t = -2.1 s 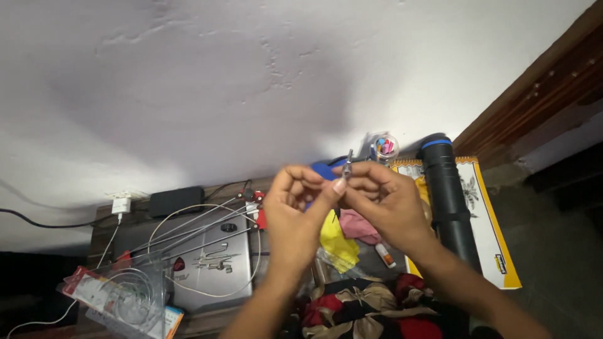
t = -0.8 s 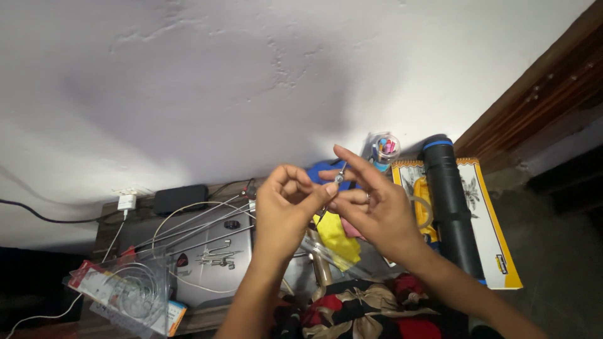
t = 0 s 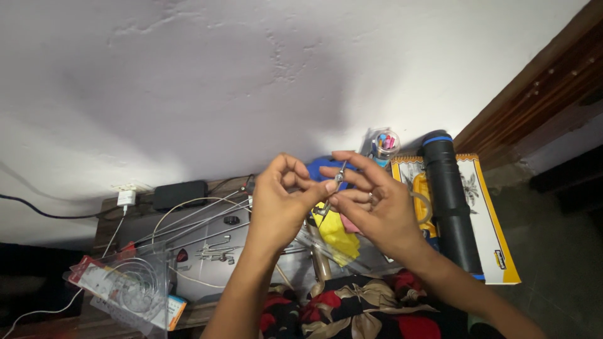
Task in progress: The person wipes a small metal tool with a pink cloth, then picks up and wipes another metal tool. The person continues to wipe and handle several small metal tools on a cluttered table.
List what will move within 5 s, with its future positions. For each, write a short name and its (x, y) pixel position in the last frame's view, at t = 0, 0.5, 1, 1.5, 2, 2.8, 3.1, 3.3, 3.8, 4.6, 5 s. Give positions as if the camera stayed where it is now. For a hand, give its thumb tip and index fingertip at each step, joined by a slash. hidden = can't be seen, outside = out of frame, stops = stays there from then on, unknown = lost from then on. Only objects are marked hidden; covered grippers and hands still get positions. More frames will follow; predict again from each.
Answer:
small metal drafting compass: (335, 187) (339, 196) (339, 196) (340, 198) (336, 208) (338, 200) (339, 203) (338, 204) (343, 178) (348, 186) (348, 186)
left hand: (328, 182)/(308, 173) (328, 189)/(306, 179) (329, 189)/(304, 180) (327, 189)/(303, 177) (320, 194)/(298, 176) (322, 186)/(307, 171) (327, 191)/(304, 174) (323, 194)/(297, 178) (330, 195)/(315, 171) (332, 187)/(324, 172) (329, 181)/(315, 168)
right hand: (336, 199)/(336, 155) (338, 206)/(334, 163) (338, 202)/(334, 159) (339, 204)/(329, 162) (337, 215)/(324, 177) (337, 206)/(331, 164) (339, 209)/(330, 166) (339, 209)/(328, 166) (344, 181)/(342, 155) (353, 177)/(325, 171) (354, 179)/(328, 173)

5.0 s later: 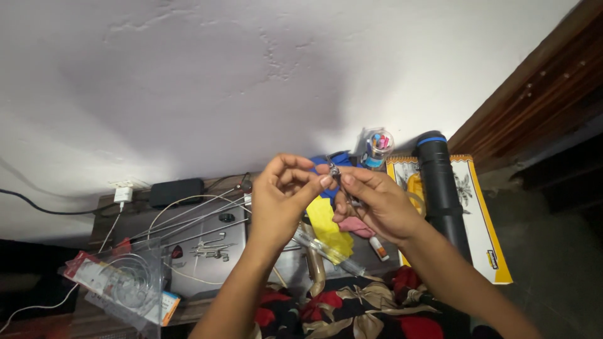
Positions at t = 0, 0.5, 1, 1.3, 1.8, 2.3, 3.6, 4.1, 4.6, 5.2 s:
small metal drafting compass: (343, 185) (339, 187) (340, 185) (339, 186) (344, 194) (349, 196) (303, 217) (239, 248) (219, 254) (222, 253)
left hand: (323, 179)/(310, 166) (319, 180)/(300, 163) (321, 179)/(297, 165) (320, 180)/(297, 166) (313, 190)/(319, 174) (322, 188)/(325, 179) (242, 226)/(247, 221) (195, 258)/(199, 254) (194, 257)/(197, 253) (211, 264)/(211, 263)
right hand: (349, 177)/(323, 171) (345, 178)/(321, 177) (346, 183)/(324, 182) (346, 185)/(327, 187) (347, 179)/(333, 192) (352, 182)/(334, 193) (292, 205)/(287, 208) (233, 247)/(233, 245) (217, 257)/(216, 252) (223, 251)/(222, 243)

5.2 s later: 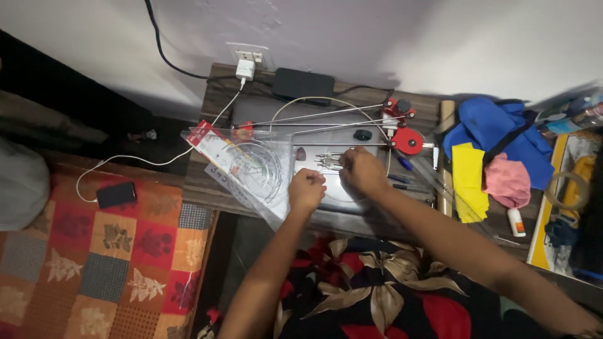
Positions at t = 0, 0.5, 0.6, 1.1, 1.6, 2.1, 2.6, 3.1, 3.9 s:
gray pen with black cap: (412, 188) (412, 188) (412, 188) (412, 188) (412, 188) (406, 184) (424, 158) (514, 123) (518, 111)
left hand: (320, 179)/(319, 177) (314, 174)/(313, 174) (316, 173)/(314, 173) (331, 168)/(329, 165) (384, 141)/(385, 140) (406, 160)/(401, 156) (422, 147)/(420, 142) (542, 106)/(555, 84) (521, 117)/(532, 92)
right hand: (343, 169)/(344, 161) (345, 187)/(345, 182) (345, 187)/(346, 184) (355, 176)/(354, 167) (440, 161)/(442, 157) (419, 186)/(418, 181) (448, 174)/(438, 170) outside/(546, 124) (567, 123)/(588, 96)

